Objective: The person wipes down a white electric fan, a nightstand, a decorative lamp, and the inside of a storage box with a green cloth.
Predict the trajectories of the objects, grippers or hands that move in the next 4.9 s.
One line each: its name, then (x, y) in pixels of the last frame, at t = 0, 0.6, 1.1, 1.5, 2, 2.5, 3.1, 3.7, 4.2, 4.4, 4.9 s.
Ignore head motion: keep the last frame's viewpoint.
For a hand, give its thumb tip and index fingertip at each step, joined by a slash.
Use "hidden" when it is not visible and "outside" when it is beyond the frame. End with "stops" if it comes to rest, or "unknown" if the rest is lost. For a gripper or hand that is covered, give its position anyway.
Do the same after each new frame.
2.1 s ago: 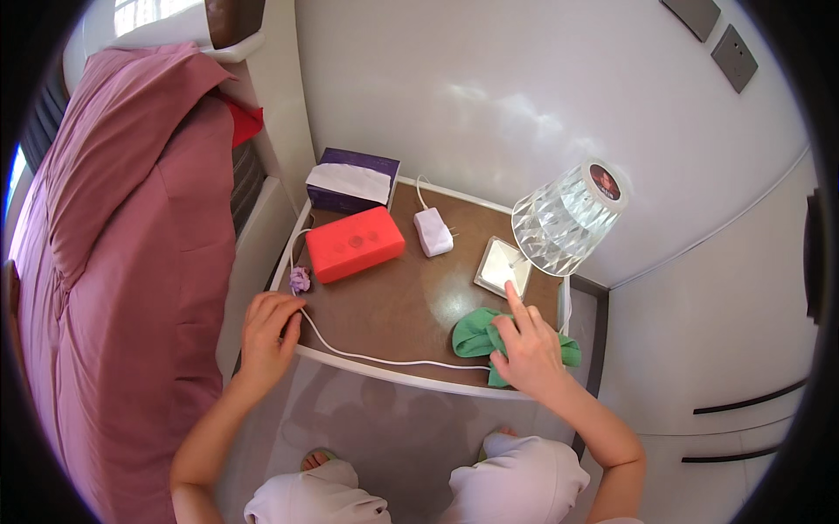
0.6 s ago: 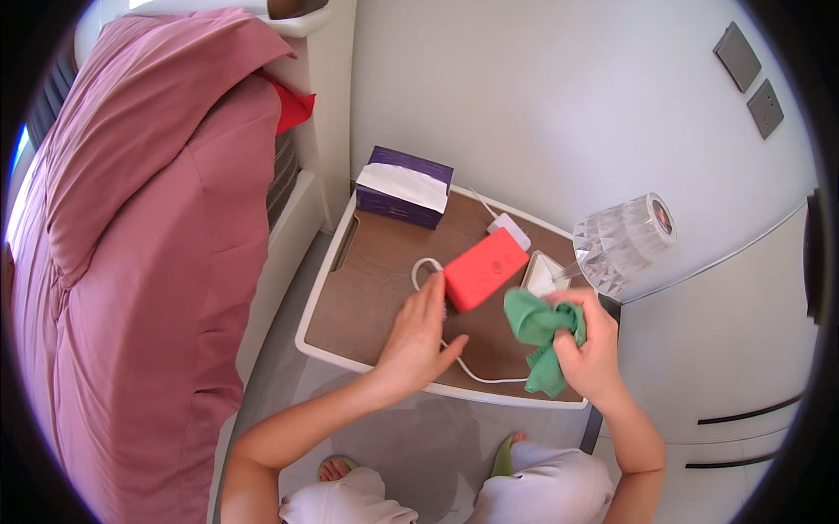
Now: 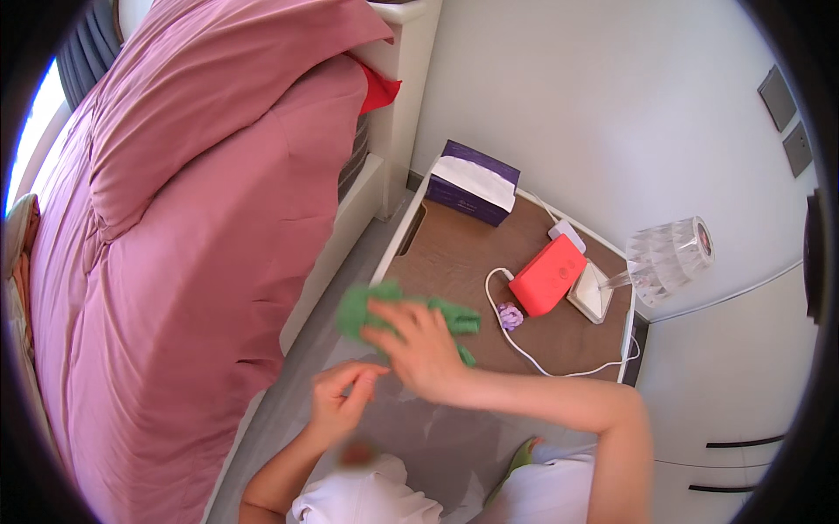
green cloth: (406, 318) (455, 360) (459, 350) (520, 384) (520, 375) (610, 388) (572, 375) (595, 337) (554, 376) (567, 390) (648, 356)
white charger with cable: (568, 234) (568, 234) (568, 234) (568, 234) (557, 231) (608, 270) (609, 269) (546, 215) (642, 309) (637, 308) (630, 292)
left hand: (373, 373)/(384, 373) (406, 327)/(415, 326) (433, 314)/(441, 308) (511, 353)/(525, 345) (432, 306)/(438, 304) (527, 391)/(558, 384) (597, 346)/(605, 342) (388, 290)/(411, 279) (595, 390)/(621, 376) (596, 369)/(622, 362) (562, 370)/(590, 357)
right hand: (397, 346)/(374, 322) (444, 393)/(417, 373) (425, 371)/(402, 349) (515, 404)/(501, 386) (506, 397)/(511, 377) (600, 406)/(617, 388) (581, 373)/(584, 359) (591, 347)/(594, 330) (554, 383)/(558, 371) (574, 392)/(578, 379) (672, 340)/(673, 324)

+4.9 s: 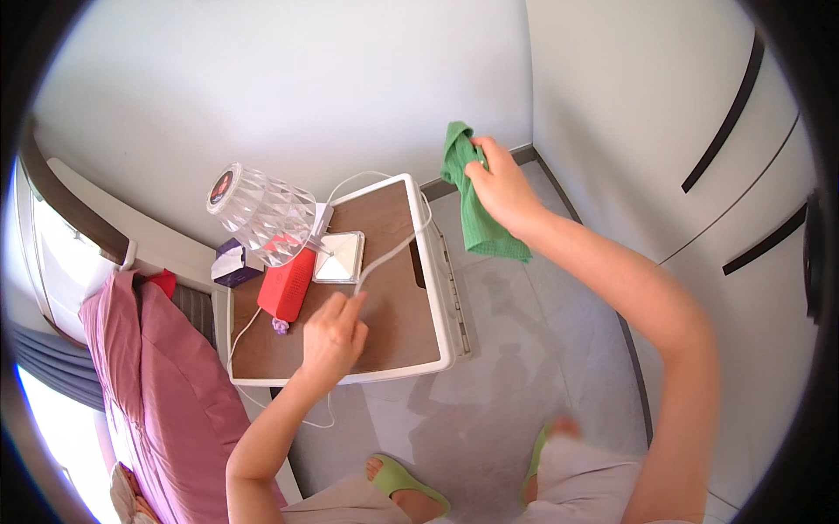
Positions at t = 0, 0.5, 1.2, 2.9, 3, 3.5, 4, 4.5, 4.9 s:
green cloth: (475, 203) (488, 215) (399, 303) (430, 278) (432, 280) (453, 333) (469, 348) (459, 240) (424, 301)
white charger with cable: (319, 219) (321, 216) (328, 214) (340, 209) (340, 209) (340, 209) (340, 209) (332, 213) (331, 214)
left hand: (351, 318)/(361, 288) (355, 317)/(366, 295) (285, 349)/(291, 329) unknown
right hand: (471, 164)/(471, 145) (417, 213)/(424, 202) (433, 306)/(421, 279) (430, 279)/(428, 262) (437, 265)/(436, 249) (457, 310)/(452, 305) (445, 328)/(441, 318) (463, 239)/(460, 220) (434, 303)/(428, 287)

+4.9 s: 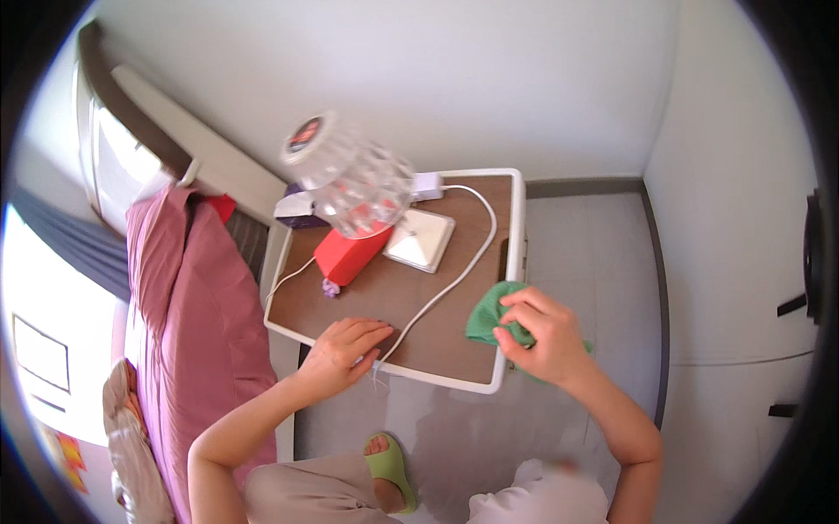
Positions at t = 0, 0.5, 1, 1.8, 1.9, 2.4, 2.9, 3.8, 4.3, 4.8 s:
green cloth: (496, 317) (456, 266) (546, 288) (617, 341) (610, 351) (640, 380) (614, 370) (639, 424) (544, 400) (395, 323)
red portable speaker: (351, 253) (368, 235) (354, 243) (437, 362) (441, 360) (458, 360) (599, 502) (576, 418) (562, 423) (558, 424)
white charger with cable: (425, 187) (425, 187) (425, 187) (425, 187) (425, 187) (422, 193) (491, 324) (616, 411) (640, 427) (640, 427)
crystal table lamp: (357, 181) (379, 177) (515, 170) (638, 305) (635, 303) (641, 301) stops
purple tissue box: (298, 207) (298, 207) (298, 207) (298, 207) (298, 207) (298, 207) (298, 207) (298, 207) (298, 207) (325, 200)
left hand: (372, 351)/(386, 328) (364, 269)/(333, 225) (349, 263)/(328, 233) (415, 373)/(420, 344) (418, 372)/(423, 345) (440, 383)/(446, 358) outside/(605, 486) (555, 434)/(571, 401) (507, 439)/(515, 424) (319, 227)/(321, 178)
right hand: (504, 323)/(505, 304) (407, 227)/(422, 203) (514, 221)/(518, 180) (621, 311)/(623, 295) (616, 335)/(624, 320) (611, 345)/(613, 318) (614, 347)/(619, 314) (648, 402)/(653, 385) (546, 367)/(540, 333) (341, 313)/(332, 287)

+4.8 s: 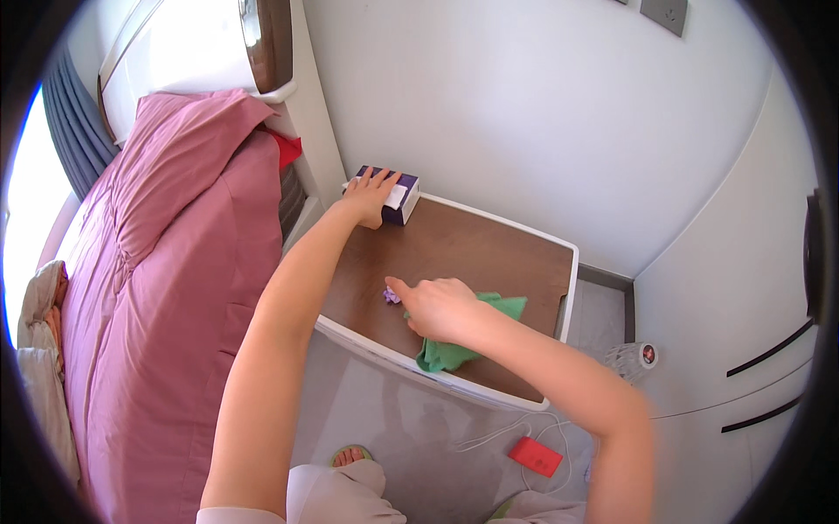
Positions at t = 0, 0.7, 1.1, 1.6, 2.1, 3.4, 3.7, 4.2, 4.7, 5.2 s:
green cloth: (465, 338) (598, 428) (594, 481) (590, 468) (554, 404) (553, 385) (583, 391) (588, 398) (585, 410) (621, 388)
small purple flower hair clip: (392, 295) (599, 382) hidden hidden hidden hidden hidden hidden hidden hidden
purple tissue box: (391, 196) (545, 310) (566, 449) stops
brown wooden box lid: (452, 269) (452, 269) (452, 269) (452, 269) (440, 280) (261, 114) (224, 126) (287, 211) stops
left hand: (371, 219)/(396, 174) (517, 346)/(542, 280) (547, 463)/(581, 437) (563, 375)/(567, 355) (551, 335)/(548, 320) outside (193, 25)/(192, 17) (270, 171)/(261, 169) (362, 239)/(377, 211) (530, 349)/(530, 339)
right hand: (412, 314)/(403, 286) (597, 395)/(598, 379) (598, 456)/(603, 447) (601, 444)/(607, 429) (554, 355)/(557, 361) (542, 346)/(550, 336) (563, 351)/(568, 339) (570, 353)/(577, 343) (571, 356)/(593, 326) (568, 349)/(593, 315)

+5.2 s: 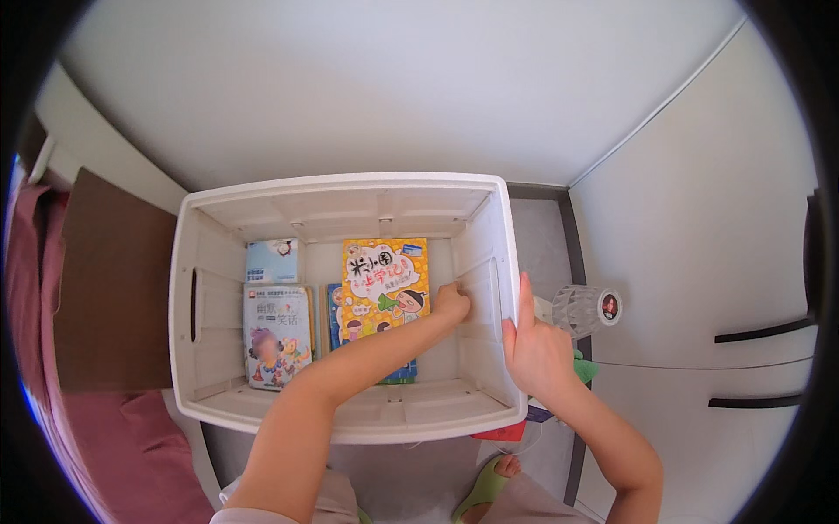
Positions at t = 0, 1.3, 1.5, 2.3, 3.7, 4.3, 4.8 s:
green cloth: (585, 371) (584, 369) (580, 369) (577, 375) (511, 242) (501, 301) (508, 236)
left hand: (460, 297)/(457, 281) (454, 318)/(447, 328) (458, 366)/(453, 376) (457, 385)/(445, 386) (331, 455)/(286, 438) (334, 452)/(293, 434) (334, 455)/(292, 434)
right hand: (509, 328)/(533, 277) (508, 346)/(533, 290) (507, 346)/(532, 290) (511, 335)/(530, 290) (486, 265)/(485, 254) (488, 341)/(484, 332) (480, 265)/(472, 249)

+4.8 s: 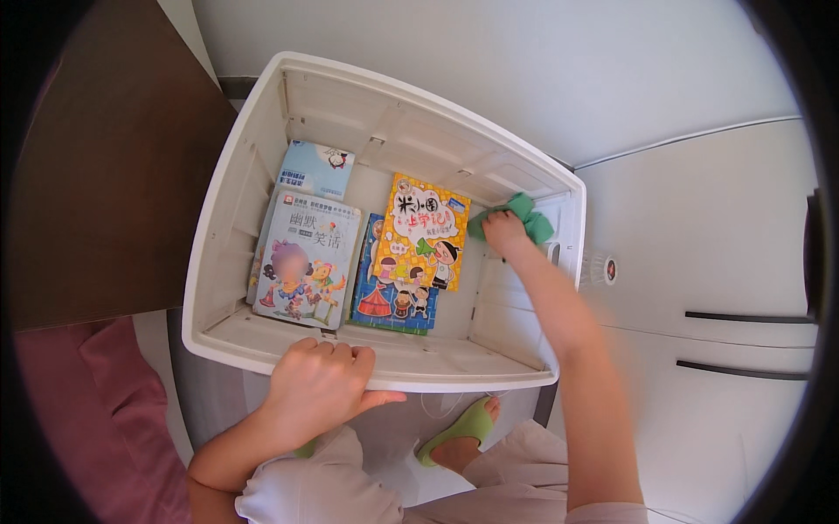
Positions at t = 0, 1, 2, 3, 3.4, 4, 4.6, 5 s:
green cloth: (520, 216) (546, 281) (529, 367) (349, 363) (547, 336) (331, 362) (233, 282) (285, 79)
left hand: (397, 399)/(343, 378) (391, 396)/(338, 375) (182, 346)/(167, 302) (197, 336)/(180, 294) (190, 340)/(176, 296) (202, 339)/(187, 296) (219, 331)/(201, 297) (204, 324)/(184, 279)
right hand: (489, 235)/(484, 219) (547, 340)/(528, 350) (541, 370)/(532, 355) (329, 355)/(328, 333) (540, 366)/(535, 357) (334, 360)/(327, 344) (198, 258)/(198, 246) (269, 28)/(281, 21)

